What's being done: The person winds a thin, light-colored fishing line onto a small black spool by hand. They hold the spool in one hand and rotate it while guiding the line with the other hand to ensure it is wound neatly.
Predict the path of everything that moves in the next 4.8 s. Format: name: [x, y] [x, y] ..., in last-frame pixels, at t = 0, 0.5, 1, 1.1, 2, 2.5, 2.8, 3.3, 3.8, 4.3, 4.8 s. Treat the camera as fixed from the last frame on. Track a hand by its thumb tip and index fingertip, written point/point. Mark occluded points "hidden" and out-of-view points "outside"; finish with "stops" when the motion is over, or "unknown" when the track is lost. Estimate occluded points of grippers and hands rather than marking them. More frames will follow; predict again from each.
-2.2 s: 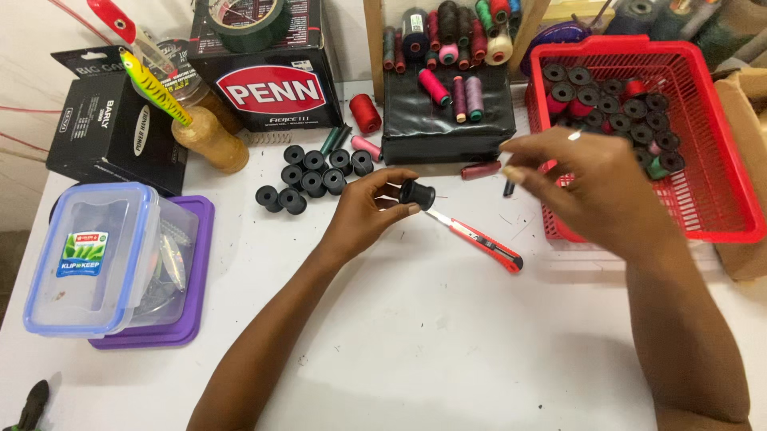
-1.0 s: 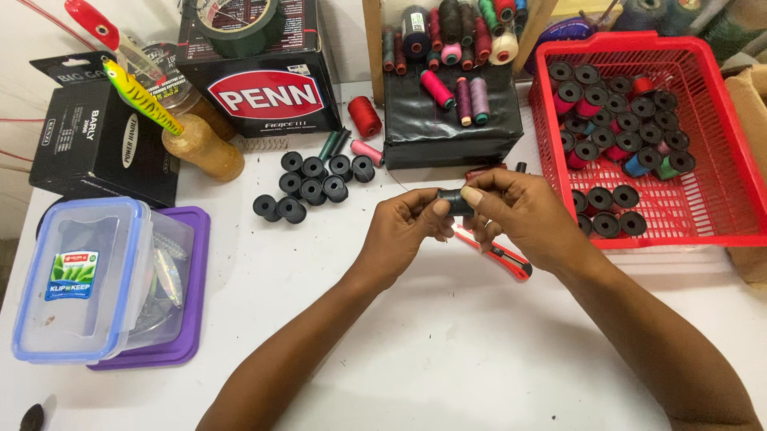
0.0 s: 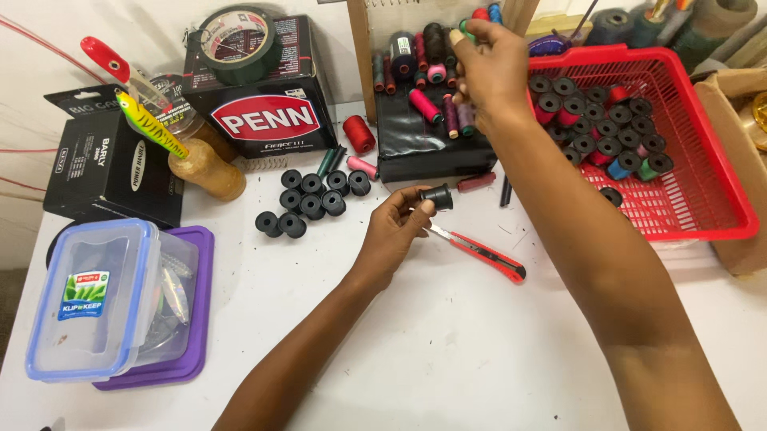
small black spool: [437, 198] [423, 169] [469, 143] [478, 153] [475, 157] [476, 159] [476, 165] [474, 164] [480, 176] [494, 171] [482, 174]
thin light-colored fishing line: hidden [446, 18] [460, 106] [467, 115] [465, 121] [467, 124] [468, 129] [466, 128] [472, 127] [478, 129] [468, 128]
left hand: [429, 204]/[431, 192] [412, 177]/[416, 163] [463, 145]/[460, 136] [471, 153]/[467, 142] [467, 159]/[464, 153] [468, 162]/[463, 153] [469, 162]/[468, 156] [461, 154]/[457, 153] [468, 156]/[466, 170] [491, 193]/[469, 147] [479, 192]/[473, 149]
right hand: [455, 36]/[464, 22] [442, 38]/[441, 54] [468, 169]/[464, 171] [474, 179]/[467, 184] [475, 184]/[470, 188] [473, 186]/[469, 193] [472, 189]/[468, 192] [463, 192]/[468, 176] [477, 194]/[478, 154] [493, 185]/[494, 155] [512, 179]/[483, 158]

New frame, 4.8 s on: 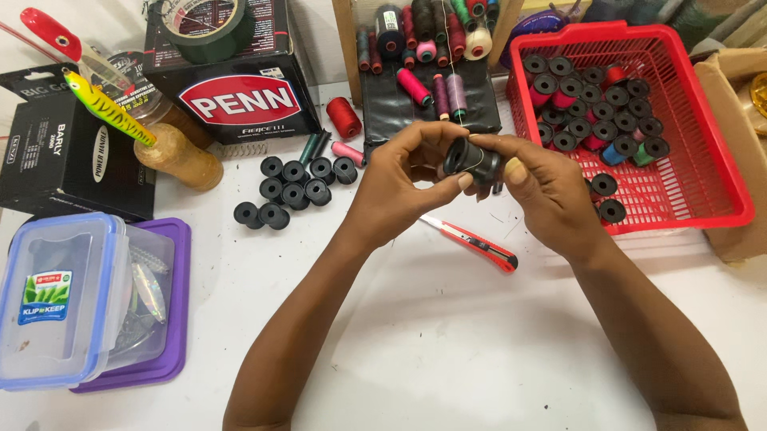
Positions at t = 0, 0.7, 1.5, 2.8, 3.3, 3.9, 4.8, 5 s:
small black spool: [473, 162] [468, 166] [469, 169] [471, 178] [468, 179] [466, 181] [446, 202] [447, 202]
thin light-colored fishing line: [459, 110] [462, 117] [464, 121] [468, 125] [470, 129] [470, 133] [435, 120] [442, 118]
left hand: [471, 181]/[464, 133] [467, 187]/[463, 138] [462, 174]/[460, 145] [468, 194]/[471, 147] [467, 199]/[474, 153] [463, 206]/[472, 159] [445, 217]/[445, 194] [449, 216]/[447, 195]
right hand: [506, 167]/[474, 143] [464, 183]/[471, 151] [471, 178]/[466, 165] [489, 200]/[501, 149] [468, 204]/[476, 174] [466, 208]/[473, 176] [487, 179]/[422, 204] [484, 173]/[426, 203]

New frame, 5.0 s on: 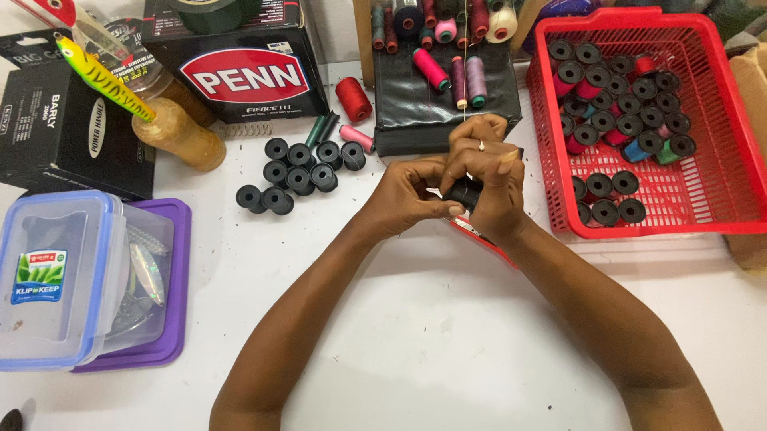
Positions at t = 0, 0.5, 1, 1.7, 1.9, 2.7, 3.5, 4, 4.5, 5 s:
thin light-colored fishing line: [464, 103] [461, 132] [468, 135] [468, 137] [463, 138] stops
left hand: [463, 207]/[462, 186] [452, 207]/[456, 168] [456, 212]/[448, 190] [458, 214]/[455, 197] [458, 214]/[457, 196] [455, 211]/[451, 197] [455, 208]/[447, 202] stops
right hand: [510, 166]/[442, 194] [534, 161]/[461, 114] [492, 189]/[481, 177] [479, 199]/[473, 188] [477, 197]/[464, 188] [475, 197]/[475, 183] [468, 201]/[476, 184] [476, 198]/[481, 182] [474, 202]/[482, 181] [478, 195]/[478, 182]

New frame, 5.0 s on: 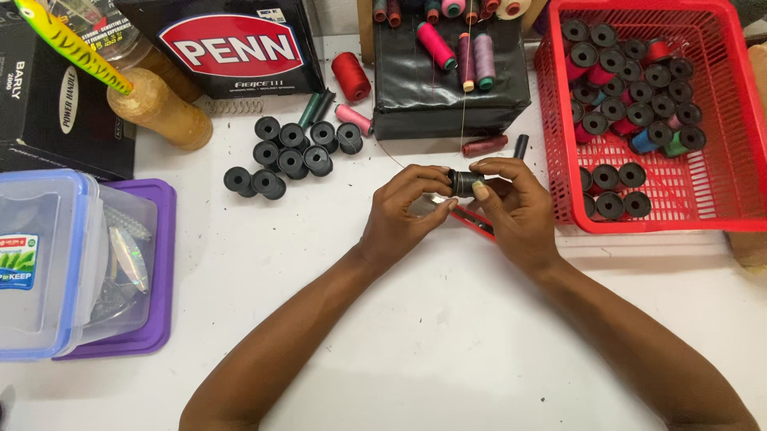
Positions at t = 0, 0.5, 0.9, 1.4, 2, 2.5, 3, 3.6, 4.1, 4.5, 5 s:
thin light-colored fishing line: [463, 125] [462, 125] [461, 126] [462, 128] [465, 127] [472, 129] [473, 119] [470, 118] [468, 120] [468, 121] [477, 118]
left hand: [456, 200]/[451, 194] [452, 198]/[447, 195] [453, 200]/[446, 198] [454, 201]/[446, 197] [453, 199]/[446, 197] [457, 203]/[452, 201] [455, 204]/[448, 203] [459, 203]/[439, 174] [454, 207]/[447, 203] [457, 208]/[448, 201] [457, 210]/[452, 206]
right hand: [481, 184]/[482, 170] [481, 186]/[482, 166] [478, 185]/[477, 170] [475, 189]/[478, 172] [470, 193]/[477, 171] [474, 180]/[465, 174] [459, 162]/[458, 164] [456, 158]/[458, 159] [454, 157]/[457, 161] [453, 160]/[457, 161] [467, 150]/[466, 161]

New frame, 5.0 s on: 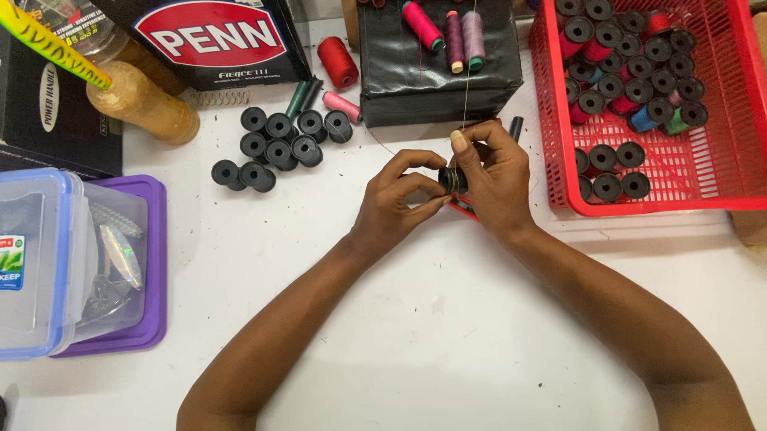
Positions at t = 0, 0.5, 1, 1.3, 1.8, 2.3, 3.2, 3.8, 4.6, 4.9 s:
thin light-colored fishing line: [466, 101] [464, 103] [457, 102] [455, 103] stops

